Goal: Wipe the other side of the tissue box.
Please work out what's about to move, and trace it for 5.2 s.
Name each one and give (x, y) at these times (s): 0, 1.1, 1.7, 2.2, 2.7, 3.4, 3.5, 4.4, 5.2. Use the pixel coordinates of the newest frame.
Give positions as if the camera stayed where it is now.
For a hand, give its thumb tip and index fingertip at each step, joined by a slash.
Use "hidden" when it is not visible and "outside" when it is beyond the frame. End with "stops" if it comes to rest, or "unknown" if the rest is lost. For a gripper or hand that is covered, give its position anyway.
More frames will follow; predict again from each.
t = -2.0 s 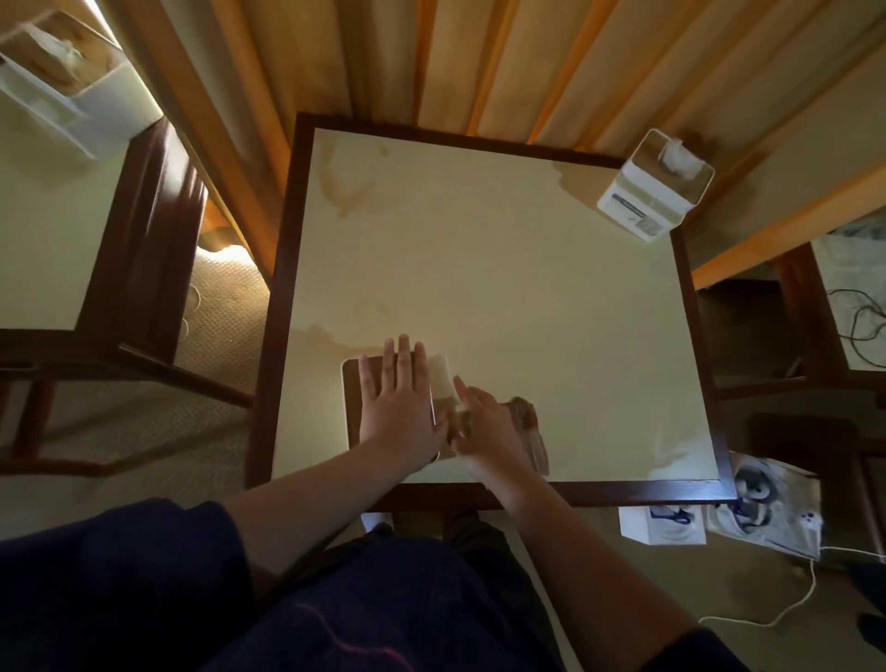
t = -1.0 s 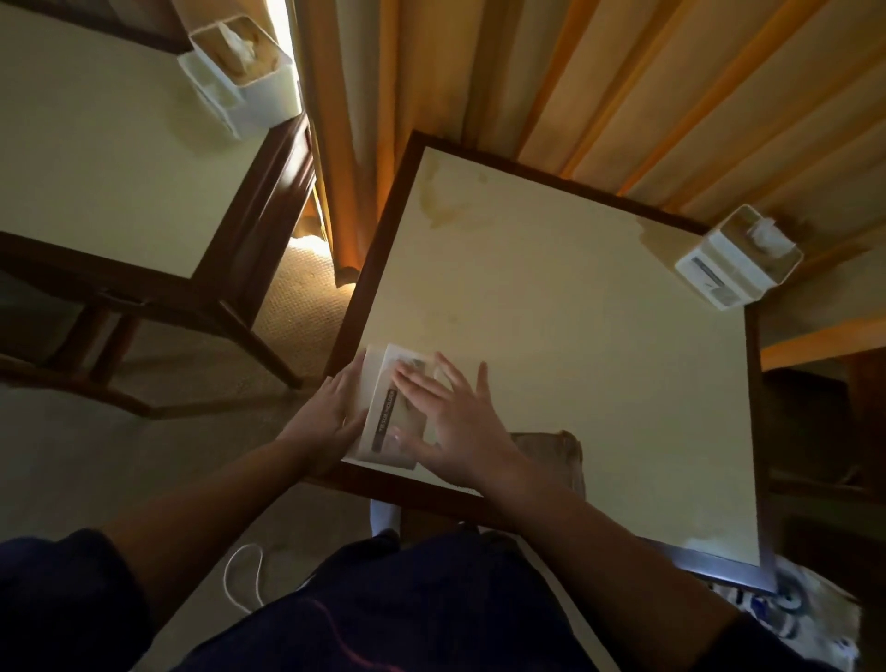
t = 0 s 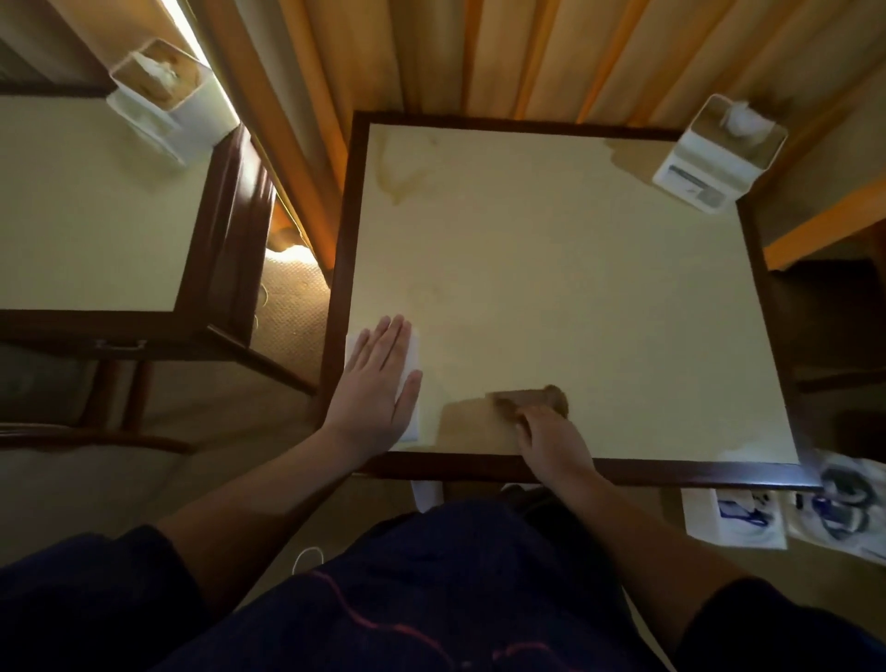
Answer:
white tissue box with wooden lid: (388, 387) (385, 384) (394, 383) (405, 379) stops
folded brown cloth: (533, 407) (437, 412) (484, 387) (426, 382) (424, 385) (422, 390) (424, 398) (422, 398) (420, 369)
left hand: (419, 368)/(404, 321) (402, 356)/(390, 311) (415, 362)/(400, 319) (414, 363)/(396, 321) (413, 362)/(396, 320) (416, 359)/(397, 322) (415, 358)/(396, 322) (409, 359)/(396, 324) (406, 357)/(400, 323)
right hand: (518, 422)/(516, 408) (464, 438)/(434, 427) (497, 393)/(490, 377) (438, 386)/(421, 369) (419, 397)/(425, 351) (414, 390)/(419, 354) (422, 399)/(424, 364) (421, 401)/(421, 365) (413, 371)/(414, 339)

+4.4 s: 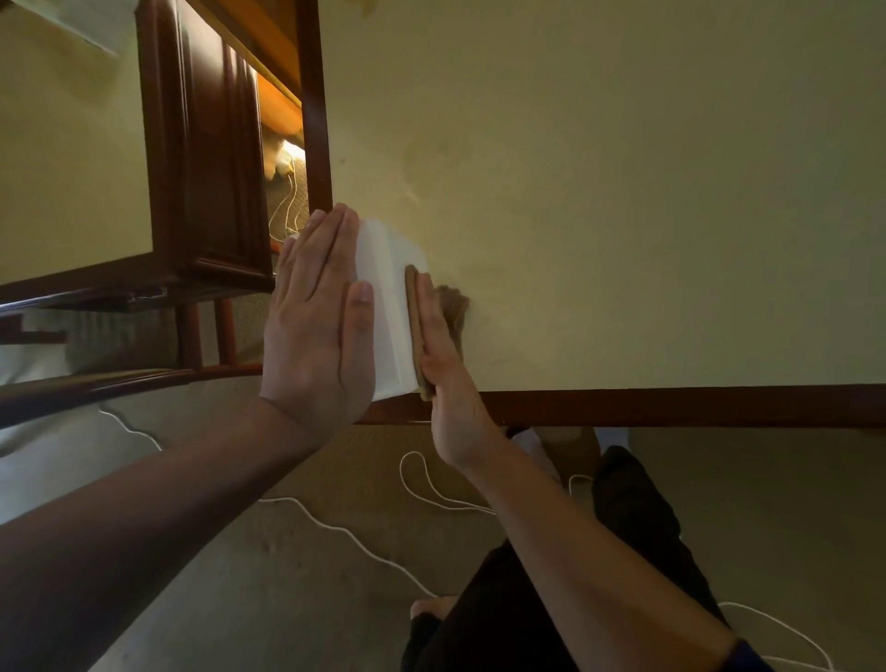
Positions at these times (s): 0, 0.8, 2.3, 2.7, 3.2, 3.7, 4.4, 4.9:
white tissue box with wooden lid: (374, 309) (372, 305) (363, 303) (371, 303) (364, 305) (362, 298) (363, 313) (351, 323)
folded brown cloth: (429, 326) (425, 282) (396, 306) (426, 299) (399, 339) (415, 405) (674, 247) (685, 257)
left hand: (359, 277)/(343, 218) (353, 275)/(348, 216) (347, 276)/(349, 217) (346, 279)/(346, 217) (332, 269)/(346, 213) (329, 271)/(344, 219) (335, 277)/(341, 218) (317, 283)/(301, 218)
right hand: (420, 333)/(419, 275) (407, 288)/(410, 235) (388, 321)/(388, 257) (400, 298)/(407, 248) (355, 415)/(395, 282) (402, 440)/(397, 353) (710, 254)/(703, 192) (503, 323)/(479, 273)

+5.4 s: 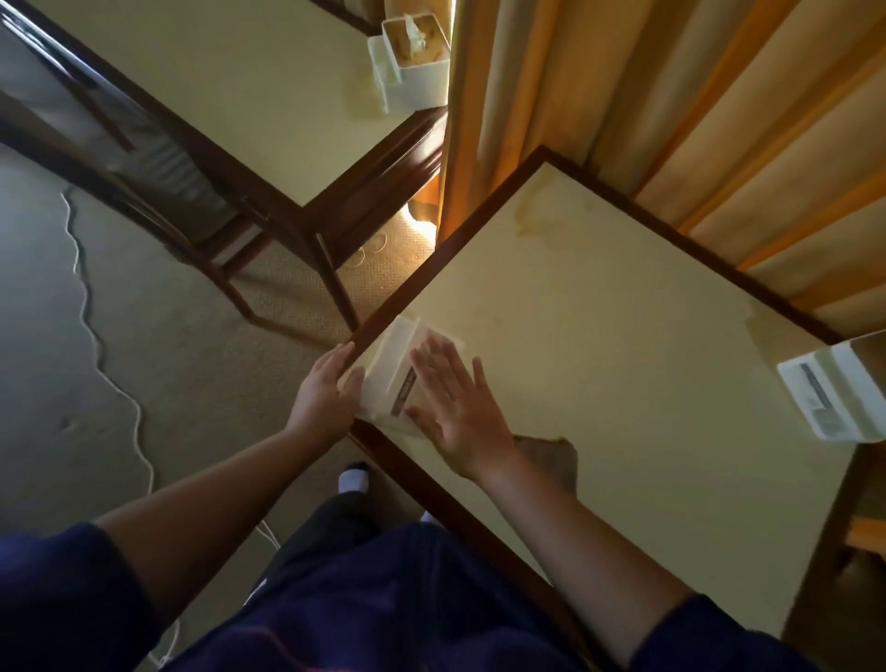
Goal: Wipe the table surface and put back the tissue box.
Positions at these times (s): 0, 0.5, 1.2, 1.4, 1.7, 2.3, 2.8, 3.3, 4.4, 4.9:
white tissue box with wooden lid: (404, 377) (468, 381) (597, 370) (584, 364) stops
folded brown cloth: (548, 464) (548, 464) (548, 464) (548, 464) (539, 467) (426, 421) (402, 327) (498, 398) (477, 365) (475, 495)
left hand: (361, 364)/(352, 338) (466, 365)/(422, 339) (599, 388)/(569, 318) (566, 393)/(557, 328) (426, 389)/(425, 348) (381, 365)/(381, 328) (359, 332)/(358, 306) (395, 353)/(397, 312) stops
right hand: (411, 404)/(421, 349) (480, 403)/(528, 366) (600, 400)/(645, 397) (582, 441)/(634, 413) (516, 477)/(532, 438) (401, 428)/(437, 402) (379, 331)/(409, 309) (480, 400)/(517, 381) (460, 366)/(498, 350) (463, 485)/(509, 503)

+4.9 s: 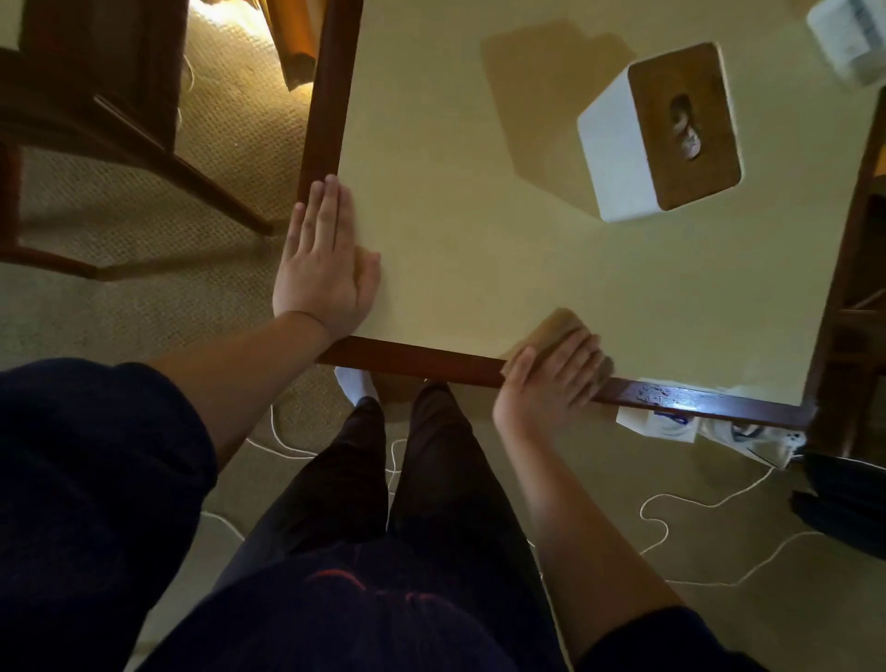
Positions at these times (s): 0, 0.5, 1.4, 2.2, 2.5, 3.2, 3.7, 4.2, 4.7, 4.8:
folded brown cloth: (559, 355) (551, 168) (382, 44) outside outside outside outside outside outside outside
left hand: (371, 249)/(334, 185) (374, 247)/(336, 185) (368, 246)/(336, 185) (397, 51)/outside (415, 53)/outside (412, 54)/outside (414, 53)/outside (411, 55)/outside (408, 50)/outside (406, 47)/outside
right hand: (533, 349)/(583, 337) (518, 164)/(570, 138) (342, 56)/outside outside outside outside outside outside outside outside

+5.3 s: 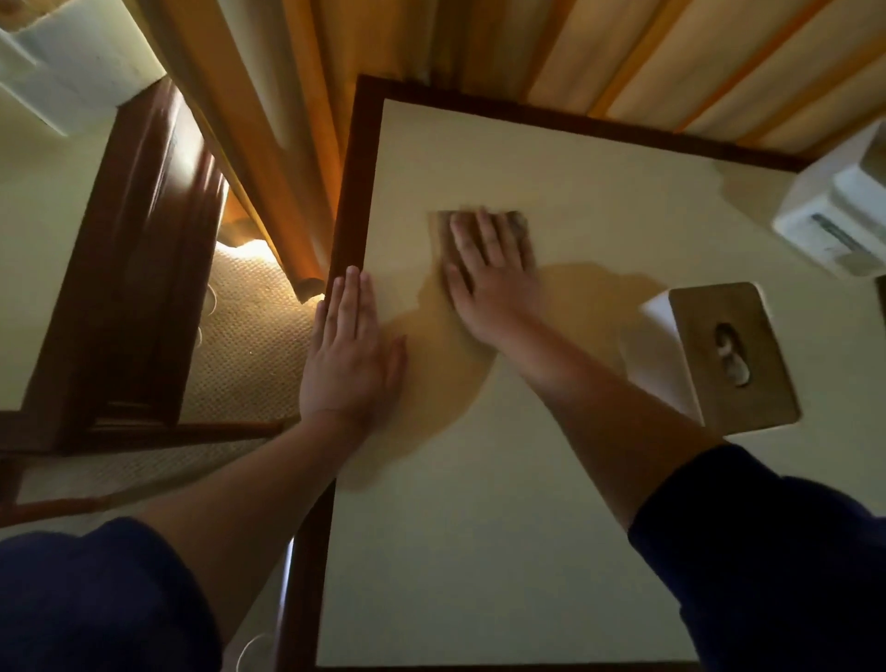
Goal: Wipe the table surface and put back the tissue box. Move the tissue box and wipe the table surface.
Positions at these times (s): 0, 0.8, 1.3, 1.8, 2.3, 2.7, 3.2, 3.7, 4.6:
white tissue box with wooden lid: (716, 358) (716, 358) (716, 358) (716, 358) (716, 358) (707, 365) (688, 440) (666, 477) (669, 505)
folded brown cloth: (485, 252) (486, 456) (759, 562) (591, 583) (580, 606) stops
left hand: (399, 332)/(359, 275) (419, 386)/(384, 322) (480, 568)/(460, 487) (477, 563)/(458, 487) (507, 555)/(488, 482) (596, 516)/(568, 466) (746, 532)/(719, 473) (783, 530)/(731, 463) (792, 544)/(794, 544)
right hand: (448, 261)/(459, 216) (458, 491)/(462, 427) (730, 574)/(762, 537) (553, 609)/(593, 555) (734, 573)/(741, 521) (793, 456)/(818, 395) (828, 592)/(792, 541) (846, 517)/(813, 454) (858, 526)/(871, 542)

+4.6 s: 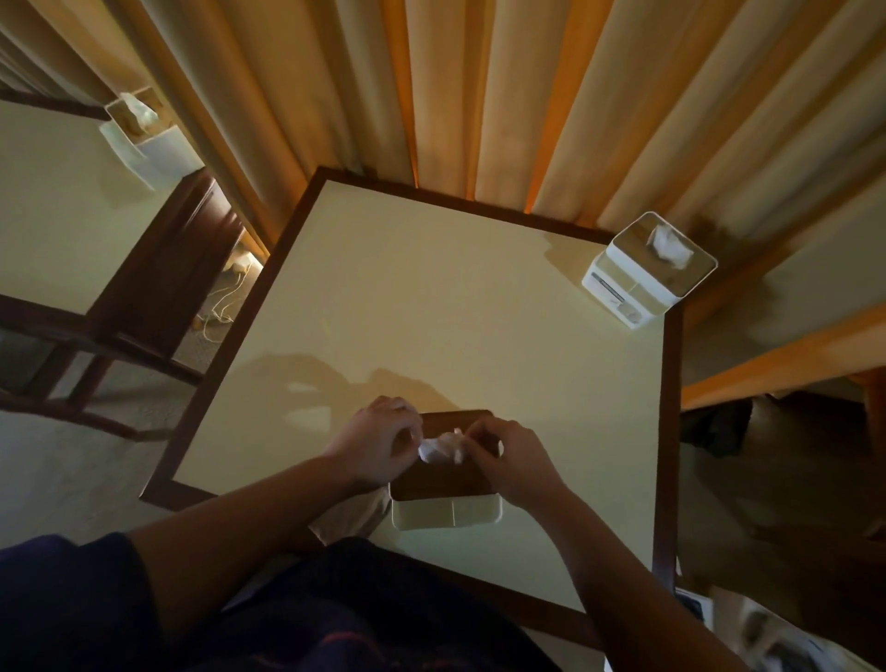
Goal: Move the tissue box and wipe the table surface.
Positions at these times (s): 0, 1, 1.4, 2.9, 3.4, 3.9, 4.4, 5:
white tissue box with wooden lid: (446, 464) (450, 462) (440, 417) (362, 223) stops
folded brown cloth: (352, 514) (352, 514) (352, 514) (352, 514) (361, 499) (503, 466) (341, 493) (400, 528)
left hand: (416, 441)/(418, 442) (418, 509)/(402, 399) (394, 449)/(383, 359) (284, 303)/(263, 260) (275, 443)/(290, 395) stops
right hand: (459, 439)/(463, 450) (481, 507)/(486, 403) (462, 444)/(458, 349) (364, 345)/(396, 297) (305, 512)/(324, 465) (458, 441)/(496, 429) (287, 507)/(309, 461) (350, 497)/(400, 491)

